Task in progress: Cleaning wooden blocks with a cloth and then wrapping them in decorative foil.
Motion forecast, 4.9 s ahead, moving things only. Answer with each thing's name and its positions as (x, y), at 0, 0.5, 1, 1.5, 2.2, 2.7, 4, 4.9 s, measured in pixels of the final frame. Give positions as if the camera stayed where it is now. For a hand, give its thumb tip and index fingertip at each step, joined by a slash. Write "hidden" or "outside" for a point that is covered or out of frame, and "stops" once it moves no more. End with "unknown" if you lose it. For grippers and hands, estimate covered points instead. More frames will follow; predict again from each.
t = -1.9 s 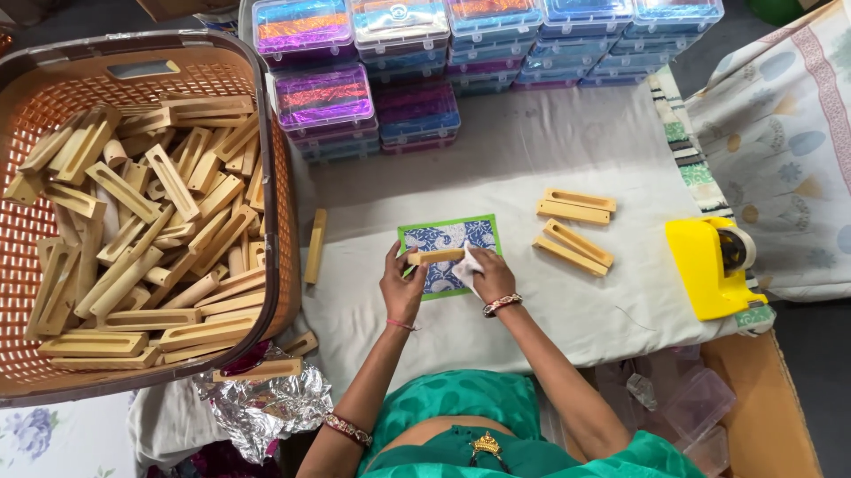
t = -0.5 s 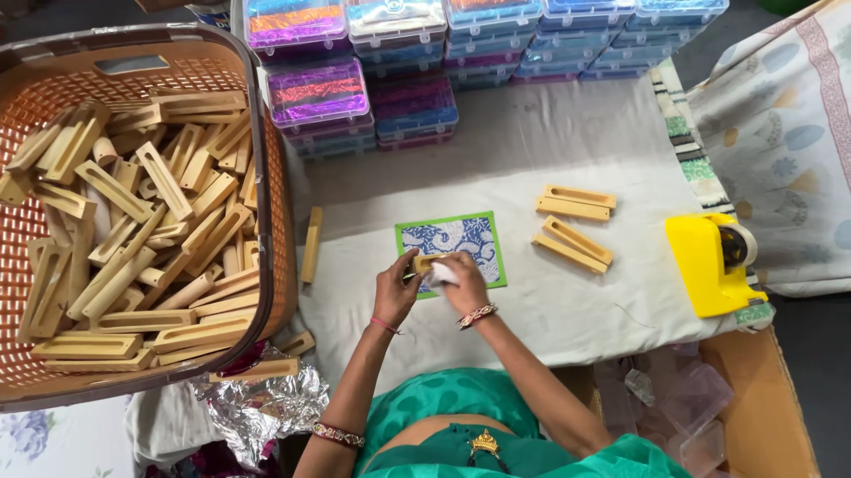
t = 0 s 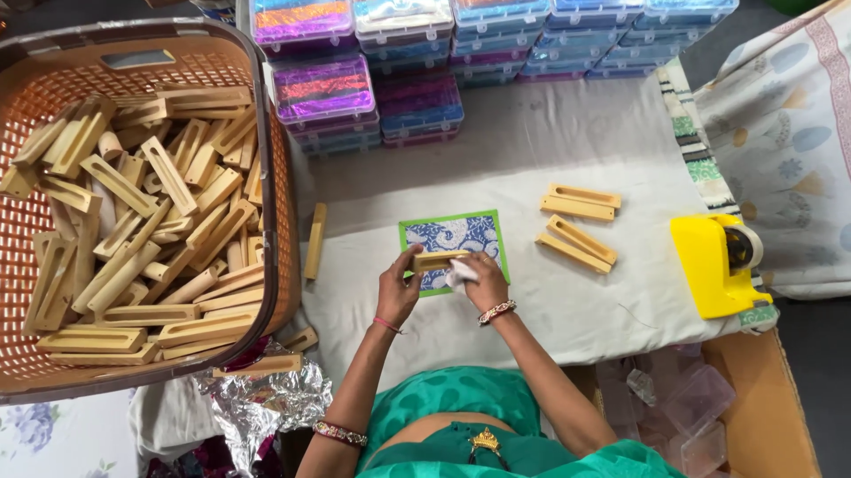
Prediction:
slotted wooden block: (443, 260) (432, 271) (509, 226) (565, 237) stops
slotted wooden block: (315, 240) (315, 240) (315, 240) (315, 240) (310, 244) (441, 236) (461, 254) (454, 243)
small white cloth: (460, 274) (453, 269) (510, 290) (511, 294) (512, 287) (510, 286) (456, 266) (440, 272)
left hand: (423, 272)/(418, 242) (411, 284)/(405, 249) (482, 238)/(478, 225) (533, 246)/(521, 218) (325, 272)/(302, 243) (420, 261)/(421, 232) (435, 285)/(433, 271) (437, 283)/(433, 254)
right hand: (469, 276)/(458, 257) (459, 280)/(449, 254) (513, 294)/(522, 272) (510, 292)/(522, 279) (511, 288)/(522, 276) (508, 289)/(520, 276) (465, 280)/(453, 252) (461, 281)/(440, 257)

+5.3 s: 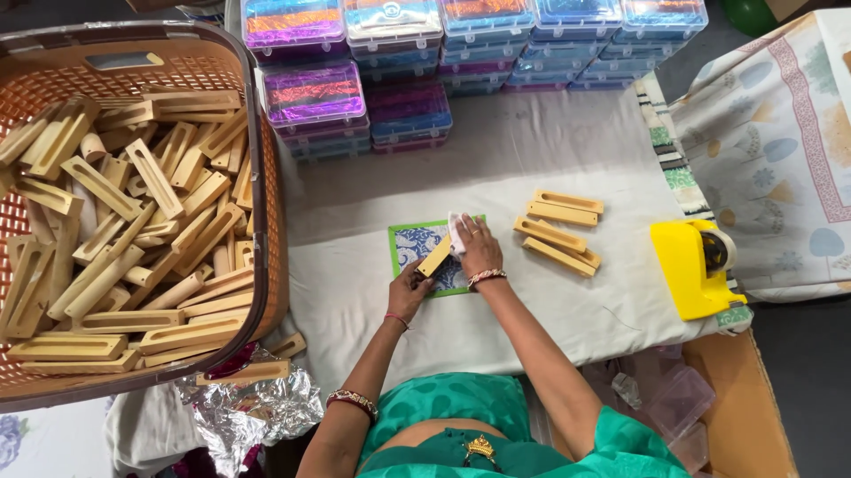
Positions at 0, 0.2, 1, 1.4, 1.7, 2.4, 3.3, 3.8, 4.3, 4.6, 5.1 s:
small white cloth: (457, 232) (434, 266) (433, 261) (451, 229) (456, 236) (421, 273) (461, 250) (451, 249) (459, 262) (438, 258) (444, 262)
left hand: (430, 282)/(425, 259) (428, 282)/(425, 260) (415, 264)/(422, 277) (410, 262)/(421, 274) (402, 257)/(420, 276) (403, 259)/(419, 277) (405, 259)/(420, 272) (420, 272)/(412, 258) (442, 262)/(436, 245) (442, 264)/(438, 244) (422, 251)/(405, 233)
right hand: (466, 246)/(457, 220) (447, 275)/(437, 249) (447, 276)/(430, 249) (464, 240)/(450, 215) (463, 236)/(461, 219) (432, 280)/(417, 266) (465, 255)/(455, 247) (460, 258)/(450, 240) (464, 263)/(458, 251) (452, 275)/(435, 257) (450, 271)/(451, 250)

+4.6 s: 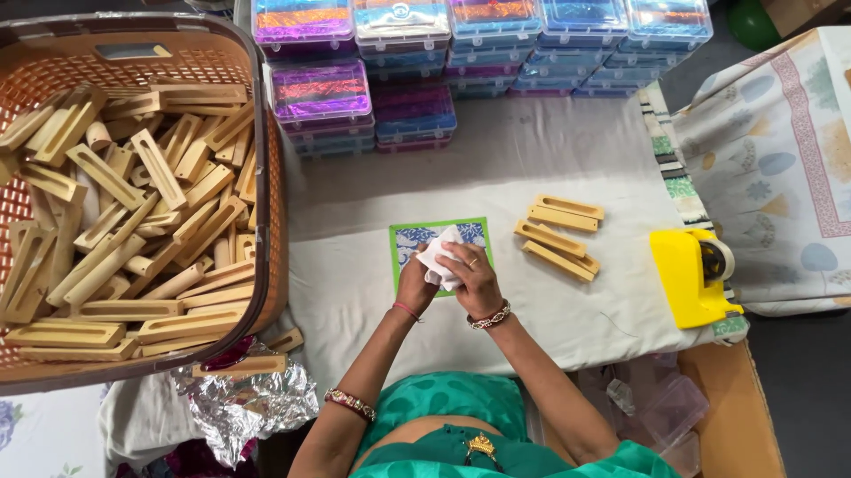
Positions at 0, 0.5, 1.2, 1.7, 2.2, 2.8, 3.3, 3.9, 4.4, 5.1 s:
small white cloth: (441, 258) (447, 262) (447, 263) (470, 266) (448, 264) (471, 262) (459, 249) (452, 249) (429, 264) (458, 247)
left hand: (445, 264)/(441, 244) (426, 250)/(409, 231) (405, 253)/(412, 261) (427, 262)/(413, 243) (429, 282)/(432, 238) (417, 273)/(420, 240) (411, 276)/(408, 258) (407, 274)/(408, 265) (417, 282)/(416, 268) (414, 266)/(421, 269)
right hand: (455, 275)/(439, 256) (452, 271)/(455, 250) (445, 272)/(440, 252) (482, 275)/(470, 253) (453, 279)/(438, 266) (485, 271)/(478, 253) (464, 271)/(454, 240) (459, 271)/(450, 244) (438, 291)/(418, 269) (457, 258)/(461, 235)

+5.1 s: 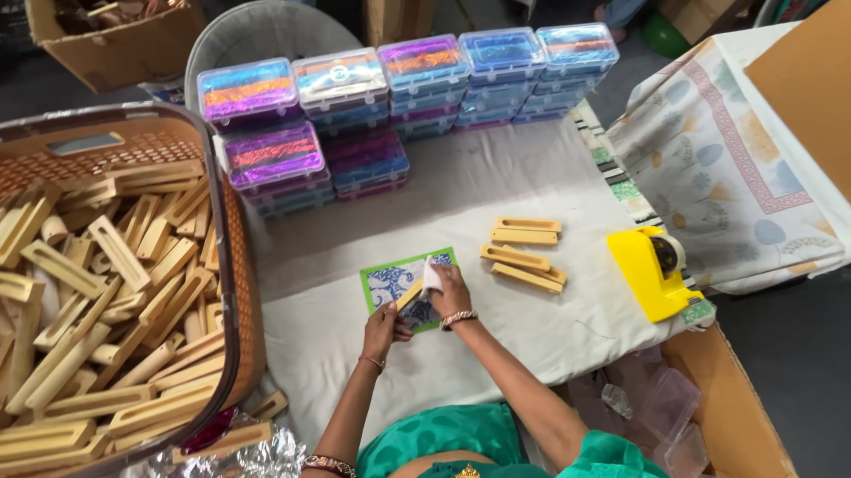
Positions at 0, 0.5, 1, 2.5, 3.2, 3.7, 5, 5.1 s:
slotted wooden block: (414, 292) (420, 290) (414, 291) (397, 297) (404, 298) (407, 296) (404, 296) (408, 286)
small white cloth: (432, 276) (414, 298) (443, 277) (414, 270) (415, 298) (421, 291) (418, 280) (400, 297)
left hand: (392, 302)/(400, 304) (393, 298)/(409, 313) (385, 299)/(408, 313) (383, 303)/(393, 306) (374, 303)/(393, 303) (387, 308)/(397, 301) (383, 304)/(400, 318) (380, 304)/(398, 318)
right hand: (433, 287)/(433, 264) (424, 317)/(407, 297) (453, 287)/(437, 272) (420, 284)/(416, 253) (421, 316)/(408, 296) (423, 302)/(415, 289) (417, 299)/(411, 271) (403, 315)/(392, 293)

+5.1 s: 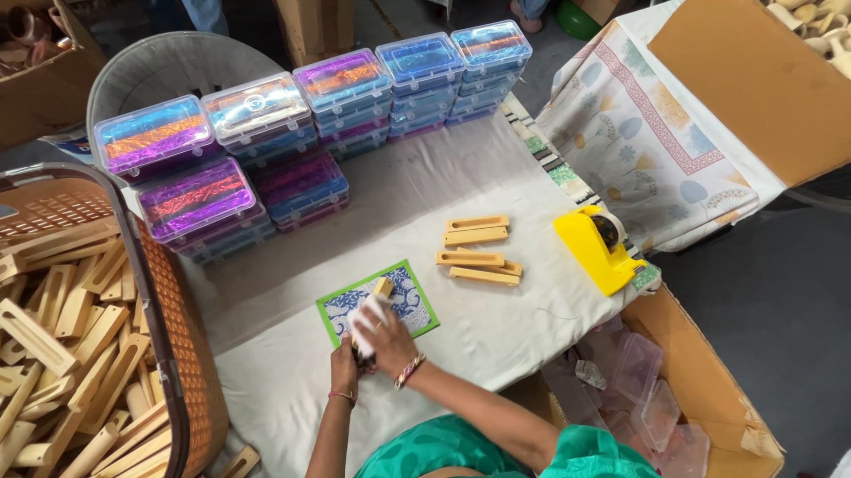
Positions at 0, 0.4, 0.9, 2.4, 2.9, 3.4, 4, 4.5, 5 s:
slotted wooden block: (372, 308) (368, 318) (369, 324) (368, 321) (368, 325) (379, 319) (381, 312) stops
small white cloth: (364, 321) (380, 293) (384, 295) (387, 295) (385, 302) (396, 300) (401, 304) (375, 341) (371, 330)
left hand: (346, 332)/(368, 342) (347, 331)/(368, 342) (347, 332)/(364, 344) (347, 331)/(365, 346) (349, 333)/(365, 352) (354, 335)/(364, 328) (371, 340)/(374, 340) (374, 343)/(373, 336) (376, 349)/(373, 333)
right hand: (371, 339)/(355, 319) (392, 315)/(375, 282) (386, 308)/(384, 281) (390, 317)/(376, 289) (395, 323)/(378, 295) (403, 304)/(390, 289) (409, 311)/(396, 291) (383, 350)/(368, 334) (380, 354)/(360, 329)

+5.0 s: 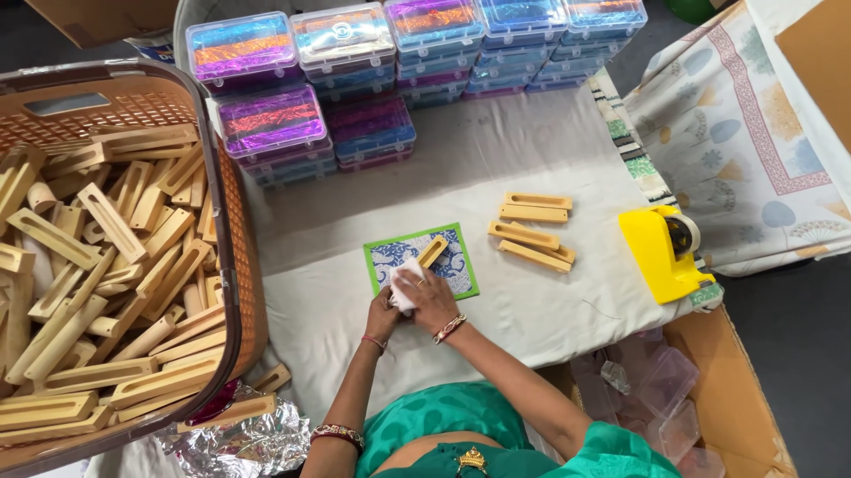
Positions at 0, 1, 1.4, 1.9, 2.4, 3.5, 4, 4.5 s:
small white cloth: (406, 281) (436, 266) (430, 274) (413, 292) (433, 248) (421, 260) (409, 287) (428, 240)
left hand: (404, 301)/(404, 286) (398, 293)/(404, 290) (401, 291)/(405, 291) (389, 282)/(400, 295) (382, 280)/(401, 299) (387, 284)/(397, 294) (381, 282)/(395, 297) (378, 281)/(396, 297)
right hand: (410, 306)/(395, 278) (442, 281)/(431, 265) (437, 288)/(422, 268) (425, 311)/(404, 290) (440, 262)/(429, 231) (433, 278)/(412, 251) (419, 308)/(396, 284) (437, 260)/(417, 232)

